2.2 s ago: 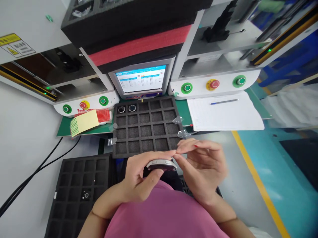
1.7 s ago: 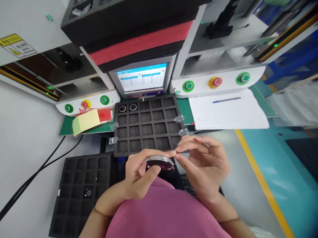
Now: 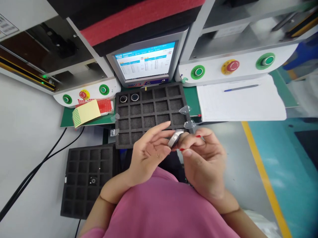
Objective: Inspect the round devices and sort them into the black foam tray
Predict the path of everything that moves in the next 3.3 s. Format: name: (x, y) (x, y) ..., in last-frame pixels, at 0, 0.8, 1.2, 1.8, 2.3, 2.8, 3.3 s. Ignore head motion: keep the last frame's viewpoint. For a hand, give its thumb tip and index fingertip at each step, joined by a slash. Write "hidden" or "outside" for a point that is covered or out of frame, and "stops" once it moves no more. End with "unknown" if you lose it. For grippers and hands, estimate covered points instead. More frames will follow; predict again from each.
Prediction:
round silver and black smartwatch body: (175, 139) (174, 148) (174, 149) (172, 150) (170, 152) (179, 150) (184, 154)
left hand: (174, 150)/(175, 123) (182, 166)/(181, 137) (183, 169)/(181, 138) (183, 169)/(180, 139) (179, 170)/(176, 141) (181, 164)/(186, 156) (178, 163)/(184, 154)
right hand: (181, 146)/(197, 137) (176, 157)/(193, 148) (175, 157)/(193, 148) (173, 159)/(190, 149) (167, 162)/(181, 135) (177, 157)/(188, 140) (187, 153)/(203, 144)

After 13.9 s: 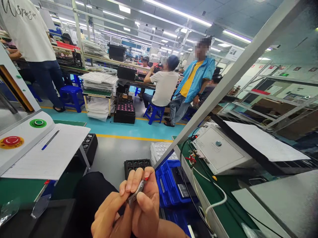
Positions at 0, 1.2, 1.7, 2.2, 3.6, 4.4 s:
round silver and black smartwatch body: (136, 192) (130, 186) (132, 187) (130, 188) (96, 191) outside
right hand: (142, 195)/(147, 183) (137, 186)/(137, 177) (141, 187)/(140, 180) (140, 190)/(139, 180) (93, 186)/(102, 181) outside

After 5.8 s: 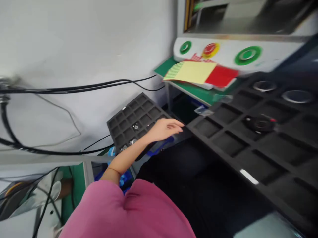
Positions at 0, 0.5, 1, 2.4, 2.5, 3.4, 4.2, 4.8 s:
round silver and black smartwatch body: (136, 126) (135, 127) (177, 129) outside outside outside outside outside
left hand: (178, 130)/(181, 127) (139, 124)/(136, 126) (178, 129)/(178, 127) (311, 216)/outside (306, 214)/outside outside unknown

